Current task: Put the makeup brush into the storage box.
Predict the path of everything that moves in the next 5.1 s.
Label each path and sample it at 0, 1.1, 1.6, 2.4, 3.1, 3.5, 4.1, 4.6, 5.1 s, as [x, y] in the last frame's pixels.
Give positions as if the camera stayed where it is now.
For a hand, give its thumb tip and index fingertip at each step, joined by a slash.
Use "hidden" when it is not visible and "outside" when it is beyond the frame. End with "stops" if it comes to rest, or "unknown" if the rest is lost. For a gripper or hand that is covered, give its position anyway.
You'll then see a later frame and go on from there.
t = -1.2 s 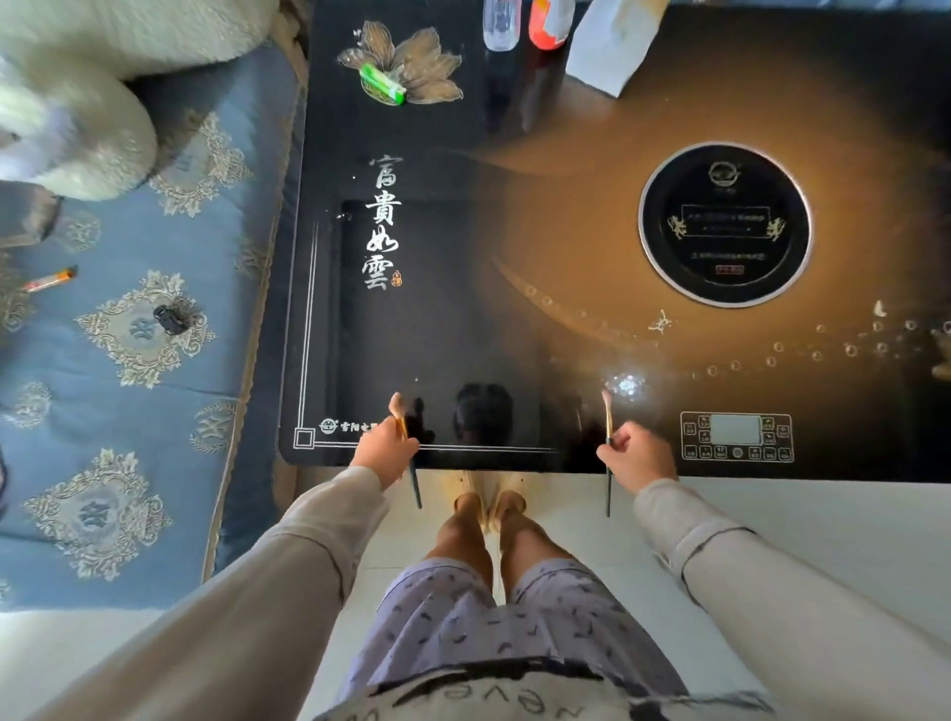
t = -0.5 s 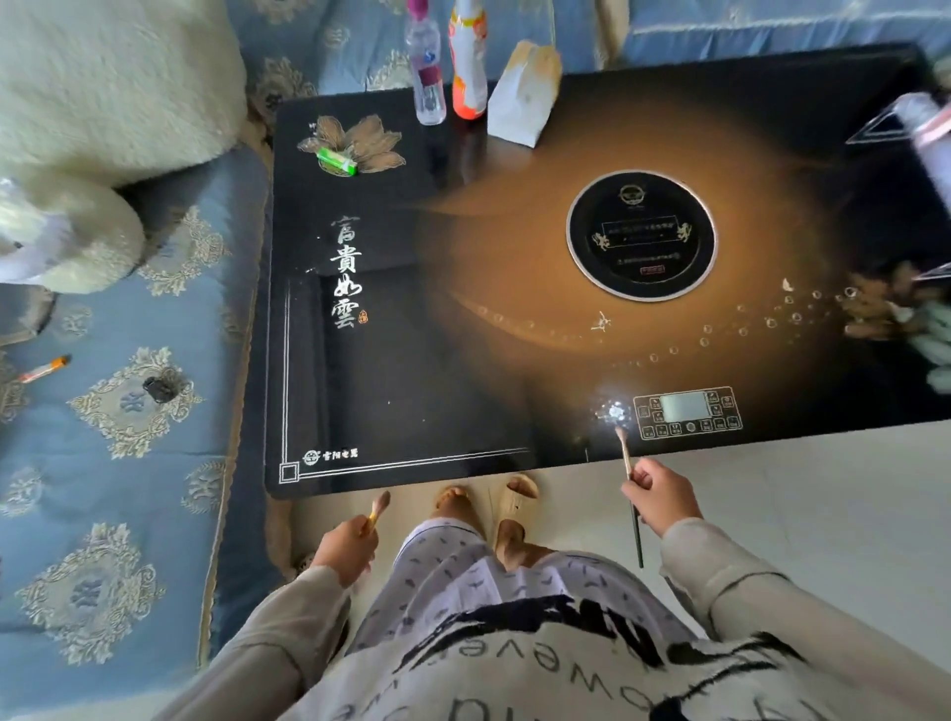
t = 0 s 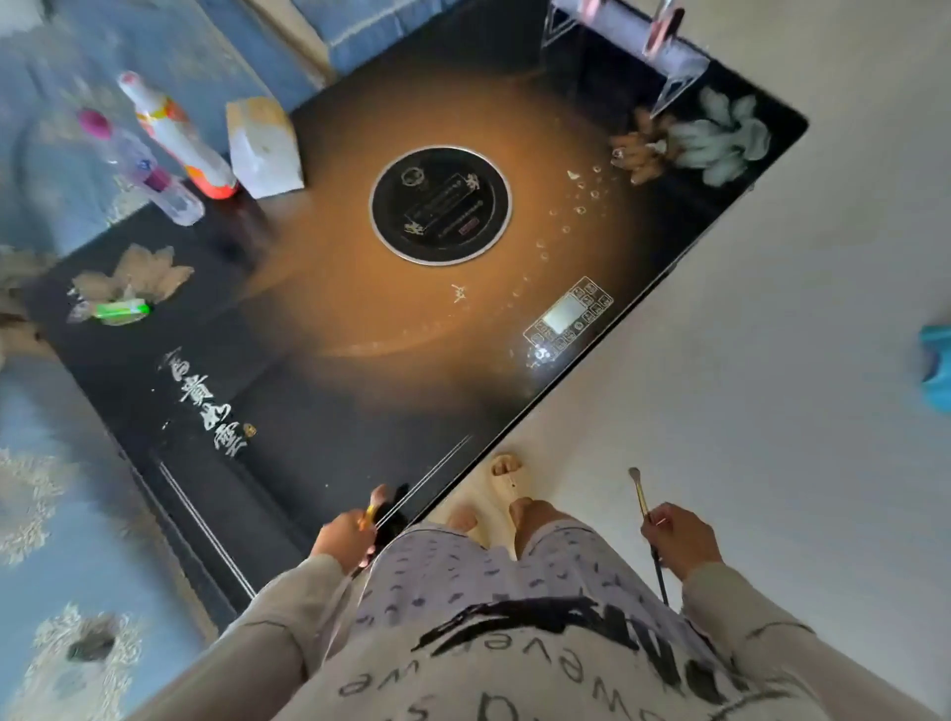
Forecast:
slim makeup brush with small tip: [651, 535] [867, 568] [917, 464] outside outside outside outside outside outside
makeup brush with fluffy tip and gold ferrule: [364, 531] [638, 390] [729, 289] [837, 163] [851, 126] [821, 35] [800, 37] [799, 20] outside
left hand: [366, 526]/[375, 543] [640, 392]/[652, 403] [734, 291]/[737, 300] [833, 168]/[852, 167] [849, 126]/[860, 130] [817, 42]/[837, 32] [796, 40]/[811, 33] [792, 24]/[806, 11] [706, 3]/outside
right hand: [643, 529]/[645, 531] [888, 552]/[890, 552] [941, 449]/[945, 446] outside outside outside outside outside outside

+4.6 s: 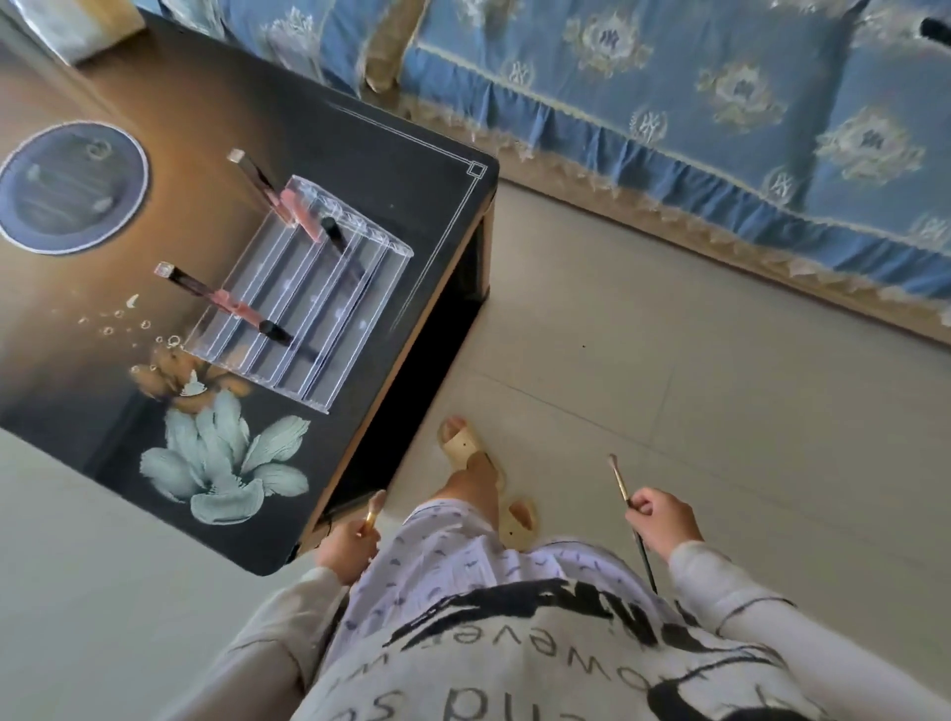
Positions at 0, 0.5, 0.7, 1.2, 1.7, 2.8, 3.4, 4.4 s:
slim makeup brush with small tip: [633, 522] [602, 376] [573, 325] [515, 239] [350, 278] [343, 299] [346, 290] [346, 290]
makeup brush with fluffy tip and gold ferrule: [363, 535] [333, 383] [330, 403] [390, 456] [384, 430] [384, 405] [365, 301] [358, 312]
left hand: [372, 530]/[378, 542] [339, 385]/[351, 382] [335, 406]/[346, 400] [395, 459]/[398, 441] [387, 434]/[387, 416] [374, 395]/[382, 391] [356, 305]/[365, 305] [349, 330]/[368, 331]
right hand: [628, 512]/[629, 513] [600, 376]/[602, 379] [569, 326]/[569, 327] [507, 237]/[508, 242] [342, 261]/[343, 272] [364, 261]/[364, 266] [505, 210]/[507, 221] [498, 229]/[500, 240]

